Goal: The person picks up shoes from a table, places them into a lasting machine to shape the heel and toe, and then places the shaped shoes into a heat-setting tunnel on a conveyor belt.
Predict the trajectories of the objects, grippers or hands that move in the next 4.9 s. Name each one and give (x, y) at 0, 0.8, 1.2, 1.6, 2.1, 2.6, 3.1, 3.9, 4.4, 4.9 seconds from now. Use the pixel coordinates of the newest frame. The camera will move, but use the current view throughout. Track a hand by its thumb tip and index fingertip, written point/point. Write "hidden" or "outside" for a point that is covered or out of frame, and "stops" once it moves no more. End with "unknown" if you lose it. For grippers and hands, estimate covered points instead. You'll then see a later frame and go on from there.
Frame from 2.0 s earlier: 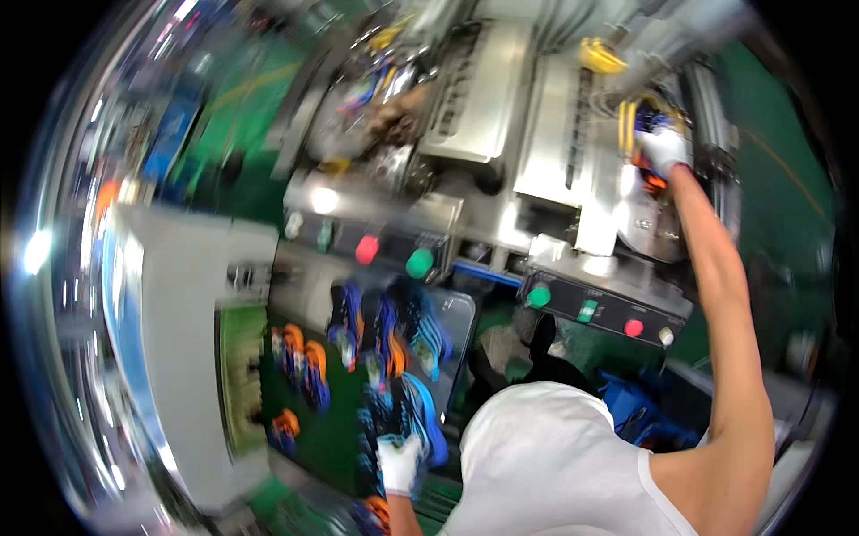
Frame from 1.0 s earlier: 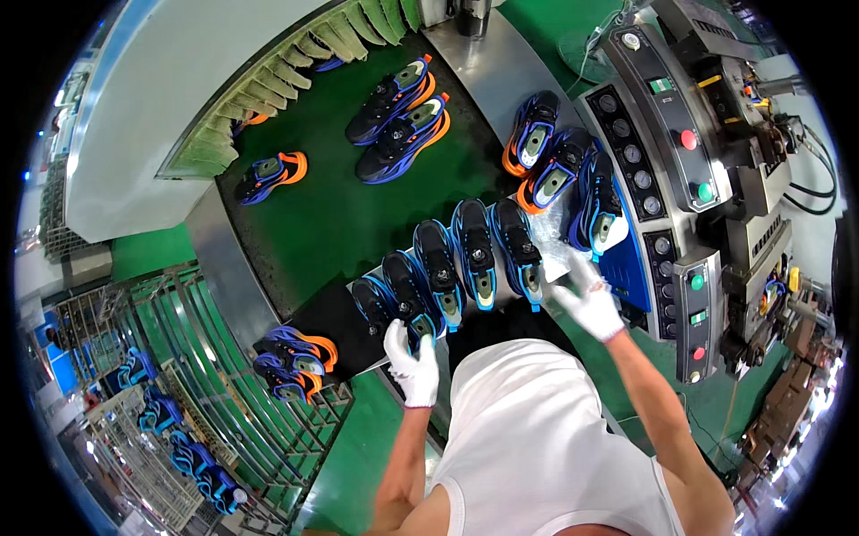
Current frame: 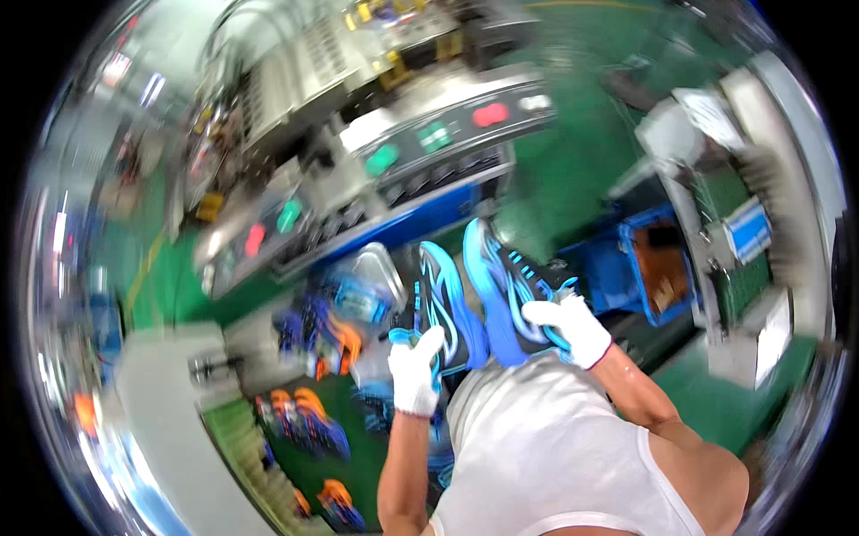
black and light blue sneaker: (443, 308) (743, 171) hidden hidden hidden hidden hidden hidden hidden hidden
black and light blue sneaker: (513, 295) (770, 247) (755, 185) hidden hidden hidden hidden hidden hidden hidden
black, purple and orange sneaker: (319, 423) (319, 423) (319, 423) (319, 423) (318, 443) (279, 317) (347, 152) (353, 148) (301, 146) (236, 163)
black, purple and orange sneaker: (211, 149) (211, 149) (211, 149) (211, 149) (211, 149) (211, 149) (211, 149) (233, 164) (207, 172) (339, 369)
left hand: (437, 333)/(420, 344) (752, 182)/(734, 154) (421, 329)/(417, 334) (317, 431)/(327, 449) (324, 444)/(317, 444) (245, 328)/(212, 318) (274, 260)/(252, 252) (243, 169)/(219, 181) (207, 184)/(189, 197) (359, 388)/(342, 403)
right hand: (524, 314)/(518, 307) (771, 231)/(773, 244) (570, 223)/(570, 205) (521, 257)/(521, 234) (362, 388)/(343, 355) (330, 321)/(322, 301) (394, 165)/(366, 158) (385, 173)/(372, 153) (326, 158)/(324, 141) (239, 155)/(241, 154)

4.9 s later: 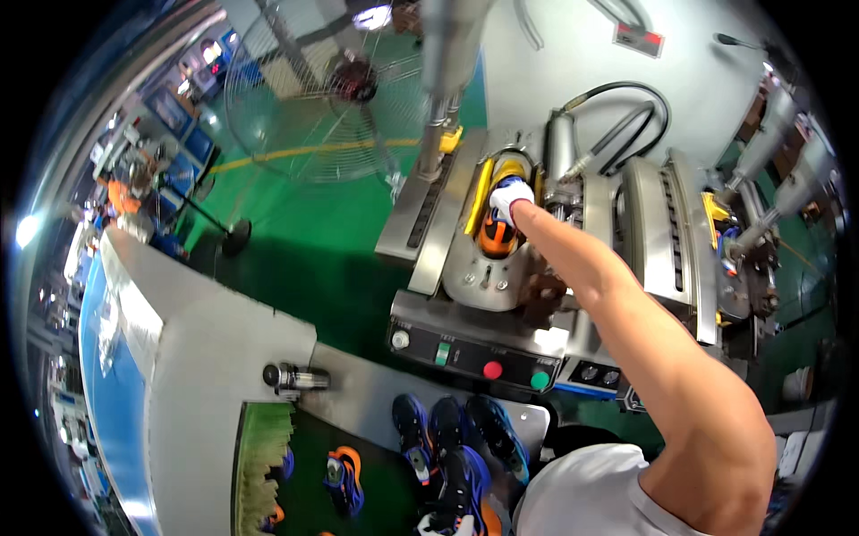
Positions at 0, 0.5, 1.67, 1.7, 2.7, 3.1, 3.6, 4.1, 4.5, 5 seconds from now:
black, purple and orange sneaker: (729, 251) (729, 251) (729, 251) (729, 251) (729, 251) (729, 251) (686, 261) (591, 440) (493, 524) (505, 481)
black, purple and orange sneaker: (502, 212) (520, 205) (503, 197) stops
black, purple and orange sneaker: (463, 496) (466, 530) (369, 411) stops
black, purple and orange sneaker: outside outside outside outside (546, 488) (716, 426) (736, 424) (708, 264) (688, 258) (721, 266)
left hand: (466, 517)/(433, 513) outside outside outside (548, 474)/(546, 470) (734, 314)/(728, 292) (686, 257)/(678, 254) (558, 474)/(539, 454) (494, 535)/outside (514, 501)/(485, 490)
right hand: (501, 198)/(504, 200) (499, 179)/(510, 176) (601, 423)/(595, 390) (607, 429)/(603, 395) (550, 506)/(559, 464) (703, 448)/(698, 431) (716, 460)/(717, 448) (707, 260)/(704, 256) (684, 250)/(691, 251) (613, 393)/(620, 358)

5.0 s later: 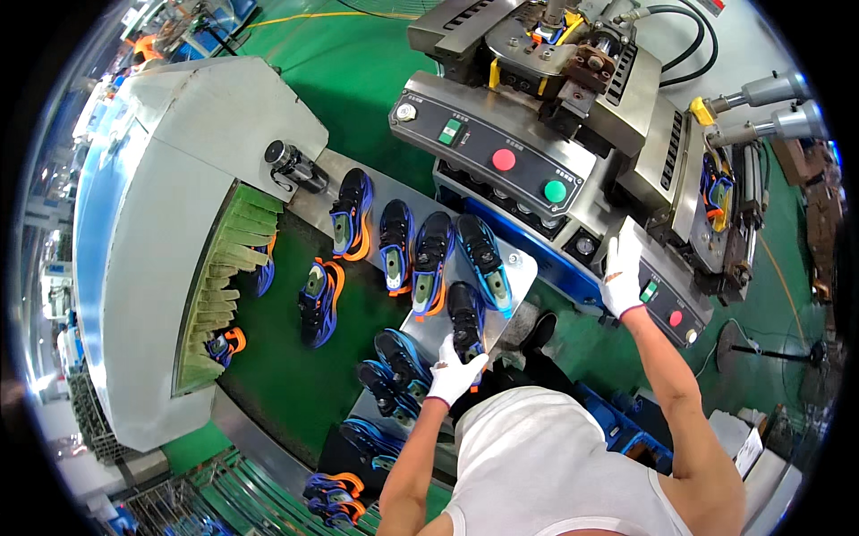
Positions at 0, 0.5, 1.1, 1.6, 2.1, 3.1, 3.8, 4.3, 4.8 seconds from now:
black, purple and orange sneaker: (466, 326) (463, 321) (580, 397) outside (686, 530) stops
black, purple and orange sneaker: (396, 247) (394, 239) (527, 355) (707, 483) (724, 490) stops
black, purple and orange sneaker: (319, 303) (319, 303) (319, 303) hidden hidden (322, 310) (485, 295) (639, 236) (628, 212)
left hand: (470, 357)/(443, 337) (403, 261)/(373, 255) (489, 372)/(472, 365) (684, 473)/(700, 449) (692, 483)/(705, 465) (304, 313)/(300, 315) (496, 264)/(497, 232) (507, 140)/(504, 109) (520, 76)/(508, 53)
right hand: (595, 266)/(609, 228) (450, 350)/(474, 328) (570, 415)/(569, 410) (643, 533)/outside (691, 523)/(693, 527) (572, 352)/(585, 331) (486, 313)/(501, 306) (662, 281)/(647, 234) (646, 255)/(631, 219)

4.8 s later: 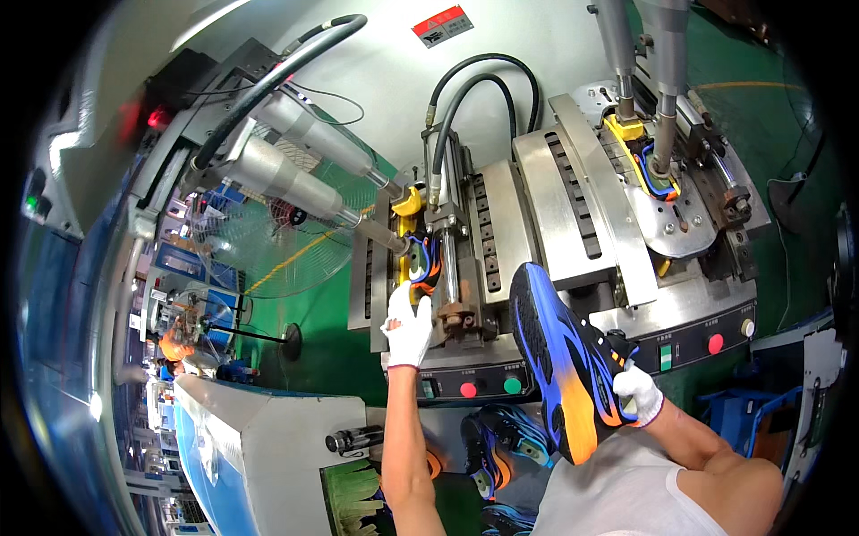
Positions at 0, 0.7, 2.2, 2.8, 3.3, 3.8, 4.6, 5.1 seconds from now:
black, purple and orange sneaker: (423, 261) (413, 261) (440, 451) stops
black, purple and orange sneaker: (655, 172) (655, 172) (655, 172) (655, 172) (655, 172) (655, 172) (633, 194) (647, 234)
black, purple and orange sneaker: (570, 362) (555, 348) (440, 241) (421, 235) (421, 235) (421, 235) hidden hidden
black, purple and orange sneaker: outside outside outside outside outside (481, 533) (757, 391) (747, 293)
left hand: (426, 300)/(405, 284) (412, 257)/(383, 261) (471, 509)/(449, 518) outside outside (466, 512)/(463, 503) (643, 197)/(612, 194) (631, 266)/(624, 245)
right hand: (608, 385)/(581, 357) (590, 384)/(577, 343) (413, 245)/(418, 228) (576, 348)/(547, 319) (621, 446)/(617, 413) outside/(499, 510) (742, 437)/(748, 399) (745, 321)/(740, 310)

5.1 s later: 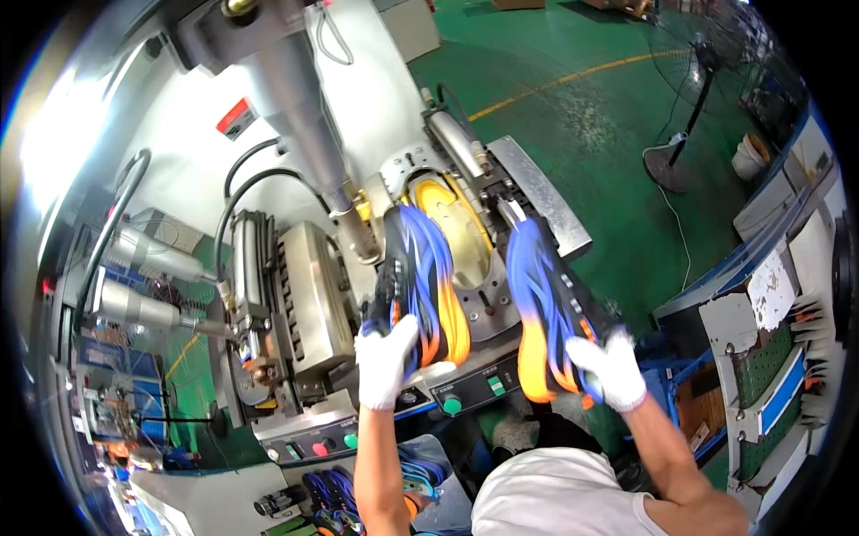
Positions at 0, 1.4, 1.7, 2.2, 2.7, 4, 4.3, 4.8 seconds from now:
black, purple and orange sneaker: (385, 490) (385, 490) (378, 482) (462, 523) (736, 402) hidden hidden (785, 348)
black, purple and orange sneaker: (420, 288) (439, 507) (436, 498) (512, 533) (759, 462) hidden hidden hidden
black, purple and orange sneaker: (557, 315) (448, 210) stops
left hand: (410, 324)/(403, 303) (408, 509)/(383, 512) (401, 496)/(381, 496) outside (711, 433)/(712, 397) outside outside outside
right hand: (565, 342)/(563, 328) (465, 519)/(451, 488) (454, 519)/(465, 491) outside/(522, 521) (734, 481)/(744, 470) (614, 428)/(621, 420) (529, 452)/(529, 426) outside

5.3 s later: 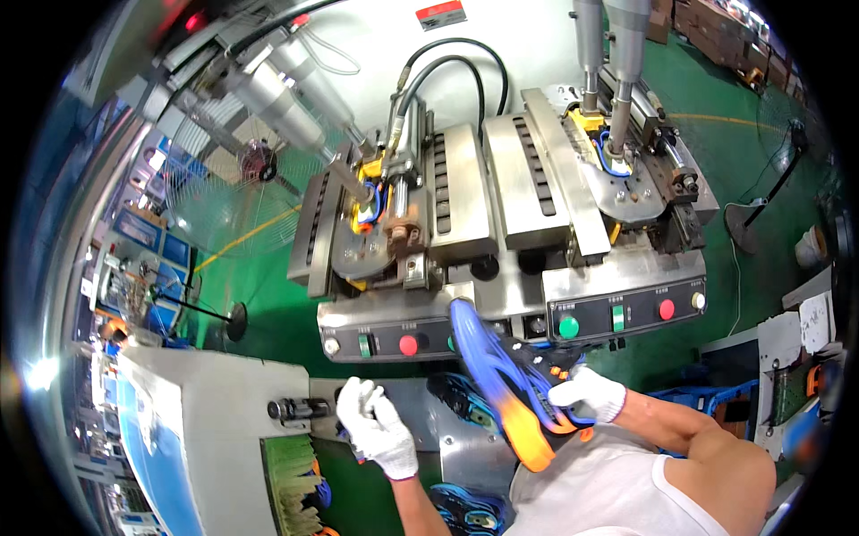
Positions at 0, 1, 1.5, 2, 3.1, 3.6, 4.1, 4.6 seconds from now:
black, purple and orange sneaker: (368, 204) (368, 204) (386, 217) (351, 345) (406, 429) (415, 423) stops
black, purple and orange sneaker: (517, 385) (529, 307) (549, 293) (392, 236) (384, 205) stops
black, purple and orange sneaker: outside outside outside outside outside outside outside (410, 490)
left hand: (380, 401)/(354, 386) (387, 255)/(375, 241) (393, 213)/(370, 220) (364, 374)/(352, 373) (426, 431)/(404, 438) outside outside (427, 487)/(427, 484)
right hand: (547, 399)/(532, 385) (568, 338)/(541, 312) (581, 340)/(564, 298) (413, 236)/(411, 227) (393, 289)/(375, 247) (524, 327)/(501, 297) (538, 415)/(532, 385) (452, 504)/(440, 476)

